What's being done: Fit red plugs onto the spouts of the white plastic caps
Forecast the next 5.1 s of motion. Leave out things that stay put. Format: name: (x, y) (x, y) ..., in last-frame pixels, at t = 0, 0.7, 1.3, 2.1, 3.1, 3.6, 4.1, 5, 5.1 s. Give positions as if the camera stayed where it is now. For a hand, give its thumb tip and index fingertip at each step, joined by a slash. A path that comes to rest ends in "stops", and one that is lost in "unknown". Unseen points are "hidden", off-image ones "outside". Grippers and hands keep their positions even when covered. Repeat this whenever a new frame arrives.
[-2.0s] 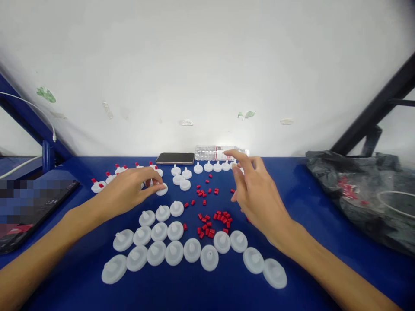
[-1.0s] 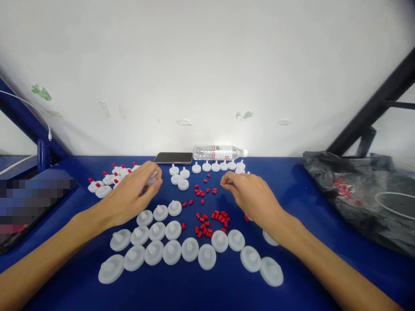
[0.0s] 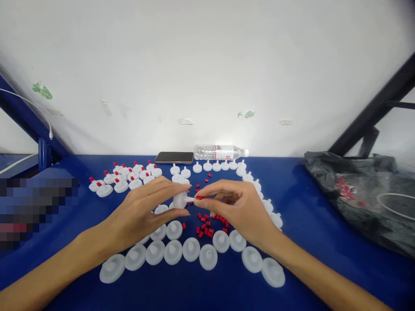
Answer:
white plastic spout cap: (182, 200) (183, 201) (185, 205) (184, 209) (181, 207) (157, 172) (163, 185) hidden hidden
small red plug: (198, 198) (198, 201) (200, 208) (199, 211) (198, 207) (165, 170) (161, 178) hidden hidden
left hand: (185, 211)/(193, 189) (185, 210)/(197, 185) (184, 215)/(201, 193) (182, 217)/(199, 201) (186, 215)/(193, 200) (165, 175)/(167, 172) (169, 180)/(167, 181) (182, 202)/(184, 201) (180, 195)/(183, 193)
right hand: (195, 202)/(195, 198) (197, 203)/(194, 205) (209, 203)/(204, 219) (212, 204)/(206, 216) (204, 202)/(200, 212) (216, 184)/(214, 189) (219, 184)/(216, 187) (227, 173)/(226, 180) (228, 173)/(220, 170)

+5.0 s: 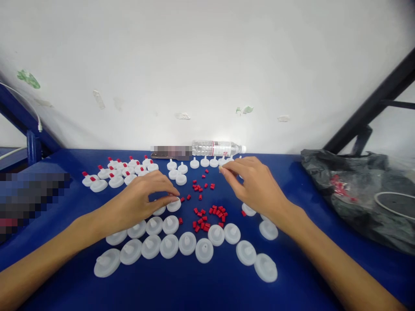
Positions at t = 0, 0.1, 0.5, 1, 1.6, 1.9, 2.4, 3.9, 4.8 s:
white plastic spout cap: (173, 205) (173, 199) (165, 191) (151, 181) (139, 173) (154, 170) (161, 175) (176, 204) (179, 206)
small red plug: (213, 186) (213, 186) (213, 186) (213, 186) (213, 189) (214, 191) (215, 185) (194, 200) (194, 204)
left hand: (179, 197)/(180, 197) (176, 191)/(179, 189) (168, 180)/(176, 172) (158, 163)/(166, 155) (154, 162)/(153, 166) (168, 175)/(162, 154) (174, 176)/(175, 175) (183, 208)/(188, 192) (190, 212)/(193, 195)
right hand: (224, 169)/(223, 176) (225, 168)/(217, 166) (233, 164)/(220, 152) (218, 186)/(214, 186) (215, 190)/(212, 189) (216, 190)/(215, 193) (222, 186)/(219, 182) (192, 204)/(192, 204) (197, 203)/(199, 219)

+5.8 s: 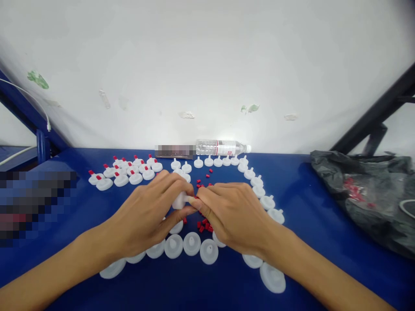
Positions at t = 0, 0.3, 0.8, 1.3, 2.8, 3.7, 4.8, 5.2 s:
white plastic spout cap: (180, 200) (157, 167) (168, 180) (167, 185) hidden hidden hidden (160, 190)
white plastic spout cap: (185, 177) (185, 177) (185, 177) (185, 177) (185, 177) (177, 192) (173, 177) (185, 191)
small red plug: (195, 199) (167, 161) (167, 172) (166, 178) hidden hidden hidden hidden
small red plug: hidden hidden hidden hidden hidden (211, 186) (210, 187) (202, 190)
left hand: (190, 206)/(190, 200) (166, 169)/(169, 163) (174, 175)/(173, 175) (175, 180)/(171, 180) (176, 189)/(187, 174) (176, 186)/(174, 187) (180, 185)/(183, 170) (189, 198)/(193, 181)
right hand: (197, 200)/(203, 213) (219, 175)/(230, 194) (216, 180)/(218, 183) (214, 184)/(220, 187) (218, 189)/(215, 191) (215, 189)/(217, 192) (212, 188)/(209, 185) (204, 193)/(201, 192)

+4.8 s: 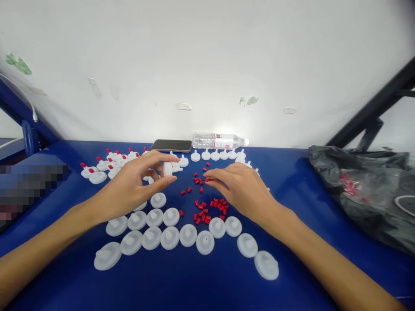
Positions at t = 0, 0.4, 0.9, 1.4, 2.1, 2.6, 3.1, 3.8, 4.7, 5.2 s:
white plastic spout cap: (169, 169) (180, 183) (181, 183) (184, 186) (188, 190) (184, 192) (148, 158) (154, 163) (159, 169) hidden
small red plug: (207, 180) (198, 183) (199, 183) (198, 185) hidden hidden (158, 153) (153, 158) hidden hidden
left hand: (176, 177)/(179, 162) (185, 191)/(190, 174) (187, 194)/(192, 174) (187, 198)/(197, 175) (190, 204)/(203, 173) (186, 203)/(199, 179) (155, 161)/(157, 154) (160, 161)/(158, 159) (161, 164)/(169, 162) (167, 174)/(177, 168)
right hand: (209, 181)/(206, 178) (201, 185)/(197, 184) (198, 186)/(196, 185) (194, 188)/(194, 190) (207, 184)/(209, 204) (200, 185)/(205, 207) (216, 168)/(221, 186) (205, 182)/(219, 202) (202, 186)/(212, 201) (205, 180)/(210, 188)

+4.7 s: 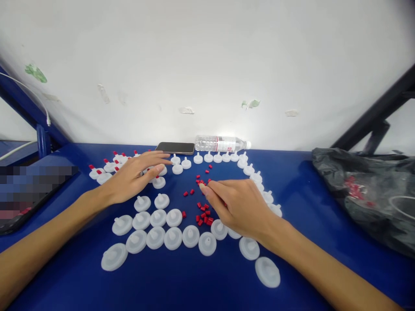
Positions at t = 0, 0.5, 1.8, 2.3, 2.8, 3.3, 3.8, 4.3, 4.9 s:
white plastic spout cap: (178, 169) (174, 171) (155, 165) (165, 167) (177, 182) (180, 182) (180, 181) (180, 182) (181, 185)
small red plug: (202, 192) (202, 192) (205, 191) (204, 183) (199, 183) (197, 187) (198, 184) (197, 185) (199, 187)
left hand: (164, 166)/(172, 164) (169, 175)/(180, 169) (156, 150)/(167, 155) (173, 173)/(174, 146) (182, 188)/(191, 171) (186, 192)/(187, 175) (191, 192)/(187, 175) (190, 194)/(185, 176) (193, 195)/(188, 177)
right hand: (204, 187)/(214, 202) (207, 182)/(211, 190) (217, 188)/(210, 188) (204, 184)/(207, 181) (201, 185)/(203, 182) (198, 190)/(201, 186) (201, 187)/(206, 191) stops

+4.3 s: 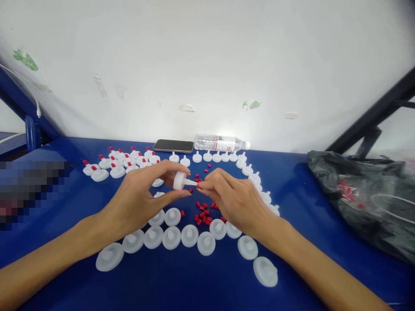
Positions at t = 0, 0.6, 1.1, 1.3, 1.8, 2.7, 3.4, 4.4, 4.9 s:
white plastic spout cap: (180, 181) (182, 184) (179, 181) (181, 182) (181, 195) (183, 203) (163, 167) (134, 164) (137, 173)
small red plug: (199, 185) (201, 187) (198, 184) (198, 188) (198, 198) (200, 206) (169, 159) (133, 154) hidden
left hand: (191, 193)/(185, 175) (194, 194)/(189, 176) (191, 192)/(186, 174) (191, 193)/(187, 175) (189, 208)/(191, 187) (193, 218)/(196, 195) (174, 172)/(171, 163) (140, 154)/(128, 162) (140, 168)/(128, 174)
right hand: (202, 187)/(206, 192) (204, 187)/(205, 192) (210, 185)/(200, 188) (208, 187)/(197, 189) (200, 195)/(197, 200) (214, 196)/(196, 211) (206, 185)/(205, 188) (203, 191)/(208, 198) (206, 187)/(215, 198)

